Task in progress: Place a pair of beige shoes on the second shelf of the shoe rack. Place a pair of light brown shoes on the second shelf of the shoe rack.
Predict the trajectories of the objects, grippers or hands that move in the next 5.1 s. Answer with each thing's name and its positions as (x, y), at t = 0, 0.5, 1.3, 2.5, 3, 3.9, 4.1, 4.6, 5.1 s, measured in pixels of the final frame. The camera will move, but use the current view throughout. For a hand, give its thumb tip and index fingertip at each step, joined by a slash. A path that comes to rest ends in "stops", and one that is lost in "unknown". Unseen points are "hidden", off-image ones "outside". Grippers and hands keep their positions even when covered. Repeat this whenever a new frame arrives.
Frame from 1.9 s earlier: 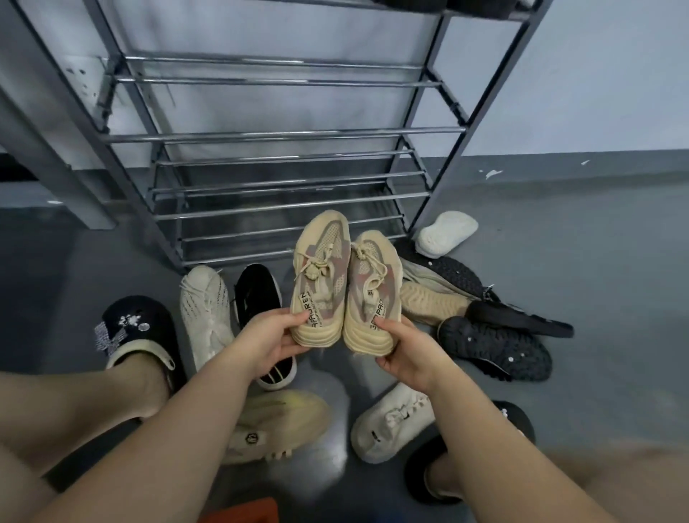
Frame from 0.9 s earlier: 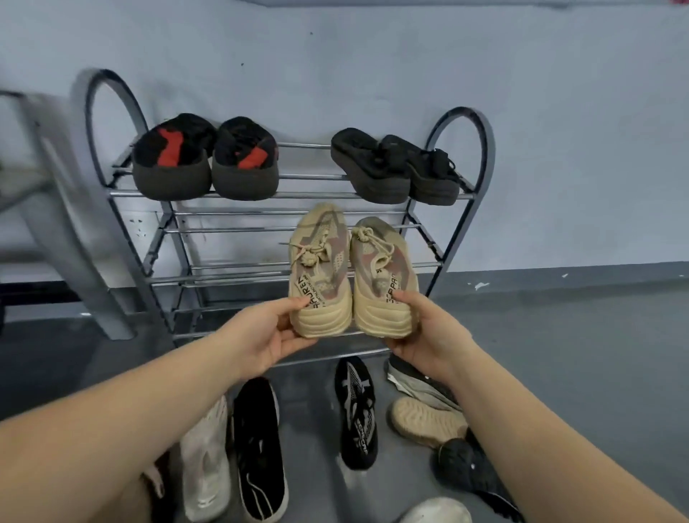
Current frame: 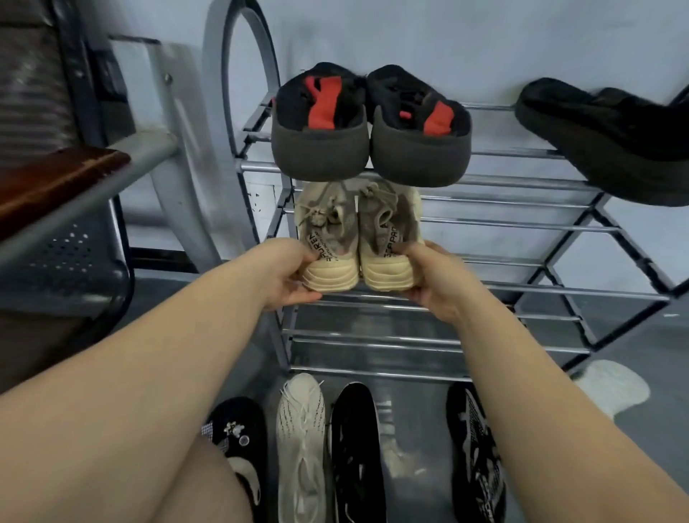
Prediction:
beige chunky sneaker with lettered tongue: (327, 235) (328, 230) (325, 222) (315, 214) stops
light brown laced sneaker: (567, 499) (567, 499) (567, 499) (567, 499) (567, 499) (567, 499) (570, 493) (568, 491) (525, 477)
left hand: (319, 260)/(323, 266) (315, 241)/(316, 254) (337, 255)/(308, 234) (482, 424)/(491, 347) (573, 490)/(574, 413) (548, 482)/(536, 446) (546, 485)/(528, 439) (552, 477)/(530, 446) (509, 460)/(497, 424)
right hand: (390, 246)/(390, 242) (382, 233)/(386, 232) (378, 270)/(408, 232) (520, 438)/(539, 379) (630, 500)/(658, 447) (574, 489)/(581, 469) (567, 482)/(572, 469) (553, 468)/(566, 461) (513, 452)/(523, 439)

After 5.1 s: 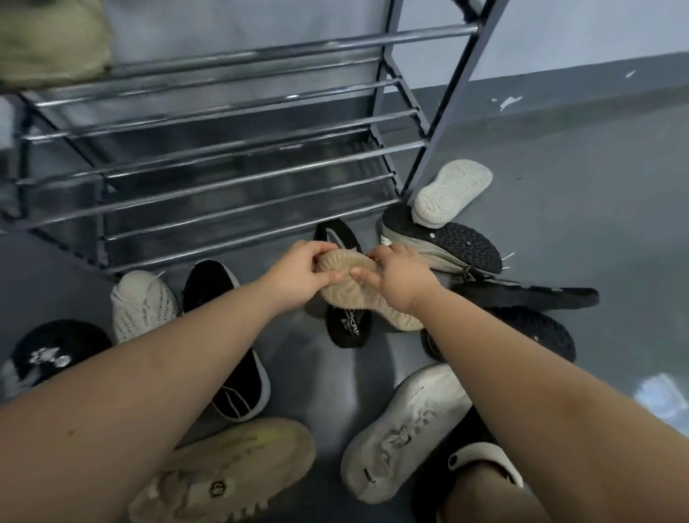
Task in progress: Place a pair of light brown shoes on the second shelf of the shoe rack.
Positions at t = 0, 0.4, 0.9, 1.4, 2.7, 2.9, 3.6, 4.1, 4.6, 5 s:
light brown laced sneaker: (366, 287) (315, 276) (323, 285) (333, 301) (374, 366) (374, 365) (363, 336) (285, 338) (302, 345) (286, 359)
light brown sneaker with round black logo: (223, 472) (223, 472) (223, 472) (223, 472) (223, 472) (250, 478) (272, 413) (194, 365) (192, 372) (193, 374)
left hand: (347, 277)/(339, 248) (289, 281)/(278, 238) (328, 313)/(327, 256) (313, 325)/(325, 321) (301, 431)/(291, 404) (304, 431)/(296, 409) (273, 324)/(263, 332) (164, 291)/(165, 300) (178, 351)/(172, 367) (201, 412)/(187, 435)
right hand: (351, 269)/(368, 254) (324, 271)/(357, 250) (318, 254)/(299, 273) (324, 313)/(308, 311) (364, 407)/(367, 406) (365, 405)/(367, 404) (360, 383)/(358, 378) (281, 375)/(285, 367) (296, 377)/(299, 371) (281, 395)/(286, 389)

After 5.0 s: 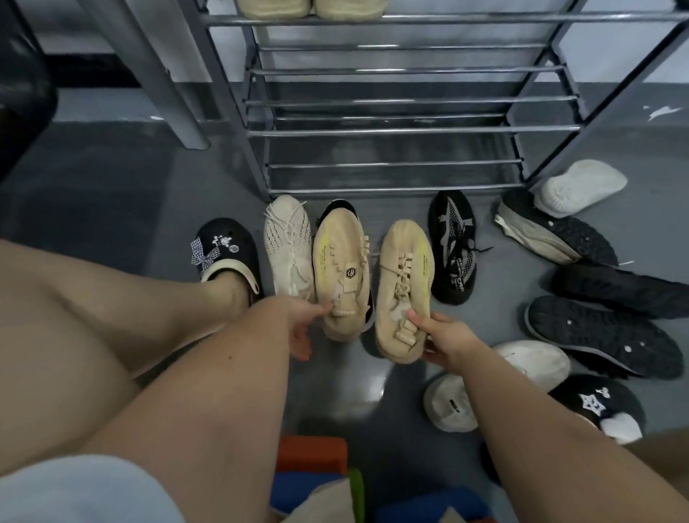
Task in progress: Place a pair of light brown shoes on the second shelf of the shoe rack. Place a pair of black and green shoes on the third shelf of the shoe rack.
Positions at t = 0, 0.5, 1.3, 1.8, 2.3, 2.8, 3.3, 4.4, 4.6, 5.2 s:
light brown laced sneaker: (404, 290) (398, 298) (566, 205) (662, 105) outside outside outside outside outside outside
light brown sneaker with round black logo: (341, 274) (344, 274) (479, 192) (550, 121) (646, 117) (620, 16) outside outside outside outside
left hand: (337, 307)/(312, 327) (344, 319)/(340, 316) (457, 254)/(456, 244) (530, 179)/(531, 176) (617, 192)/(611, 193) (604, 80)/(584, 88) outside outside outside/(529, 2) (536, 130)/(536, 50)
right hand: (404, 311)/(403, 312) (400, 311)/(399, 313) (577, 237)/(568, 230) outside/(660, 126) outside outside outside outside outside (596, 111)/(651, 50)

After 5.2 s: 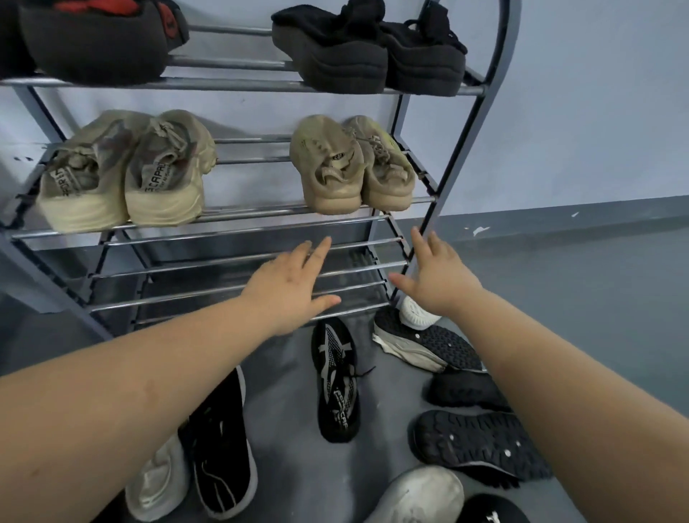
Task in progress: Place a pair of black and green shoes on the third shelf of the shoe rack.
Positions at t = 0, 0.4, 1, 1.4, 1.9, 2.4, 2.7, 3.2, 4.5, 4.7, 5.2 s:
white sneaker with black heel label: (419, 313) (419, 313) (419, 313) (419, 313) (419, 313) (419, 313) (435, 299) (426, 333) (286, 357) (275, 378) (278, 428)
left hand: (342, 294)/(329, 233) (331, 374)/(332, 317) (291, 429)/(288, 378) (379, 356)/(380, 314) (403, 329)/(404, 298) (414, 311)/(398, 309) (417, 302)/(406, 308) (391, 326)/(390, 319) (258, 401)/(278, 378) (243, 398)/(256, 407) (254, 447)/(258, 463)
right hand: (388, 271)/(414, 224) (366, 354)/(378, 301) (340, 404)/(345, 356) (413, 352)/(414, 314) (434, 328)/(438, 299) (426, 321)/(428, 301) (429, 319)/(429, 302) (394, 351)/(400, 301) (278, 373)/(286, 375) (266, 413)/(277, 400) (275, 451)/(283, 442)

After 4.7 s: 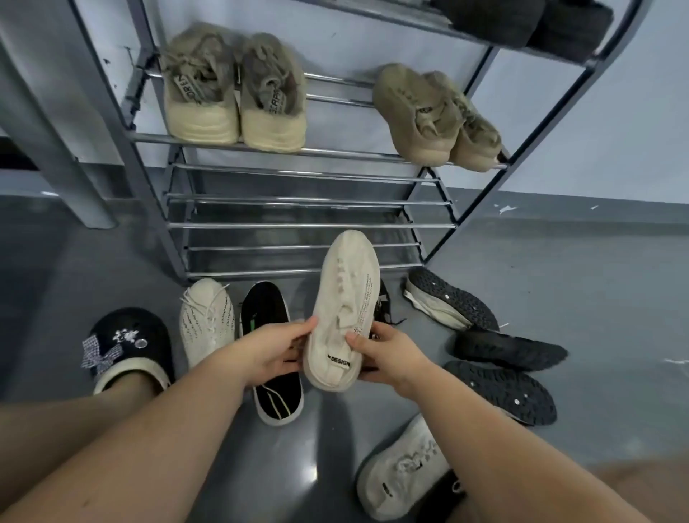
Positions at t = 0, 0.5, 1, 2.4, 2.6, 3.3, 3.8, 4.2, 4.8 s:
white sneaker with black heel label: (342, 310) (329, 356) (336, 352) stops
black and green sneaker: (504, 393) (504, 393) (504, 393) (506, 387) (503, 387) (457, 365) (379, 298) (377, 305) (318, 336)
left hand: (323, 321)/(330, 330) (312, 368)/(315, 381) (328, 362)/(329, 369) (448, 382)/(431, 362) (449, 381)/(437, 374) (410, 347)/(408, 338) (381, 305)/(370, 285) (377, 299)/(383, 271) (316, 358)/(322, 353)
right hand: (343, 335)/(346, 328) (335, 372)/(336, 367) (344, 369)/(356, 363) (468, 372)/(477, 363) (469, 372)/(477, 360) (424, 349)/(439, 345) (387, 281)/(402, 279) (385, 298)/(373, 299) (334, 342)/(332, 343)

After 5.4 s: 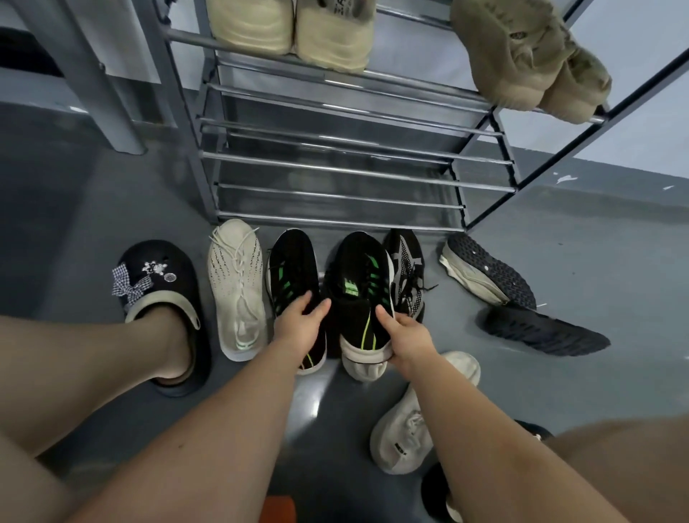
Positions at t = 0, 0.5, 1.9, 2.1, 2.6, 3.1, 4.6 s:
black and green sneaker: (362, 298) (360, 306) (505, 287) (498, 270) (387, 208) (340, 157) (322, 133)
black and green sneaker: (295, 300) (296, 301) (418, 258) (409, 243) (311, 195) (272, 155) (260, 135)
left hand: (328, 299)/(311, 291) (307, 329)/(298, 344) (420, 291)/(427, 286) (409, 275)/(417, 269) (296, 211)/(313, 212) (247, 151)/(266, 155) (266, 171)/(221, 140)
right hand: (373, 310)/(373, 316) (368, 327)/(371, 332) (519, 309)/(496, 310) (515, 290)/(492, 292) (402, 218)/(390, 217) (349, 164)/(346, 159) (305, 175)/(332, 159)

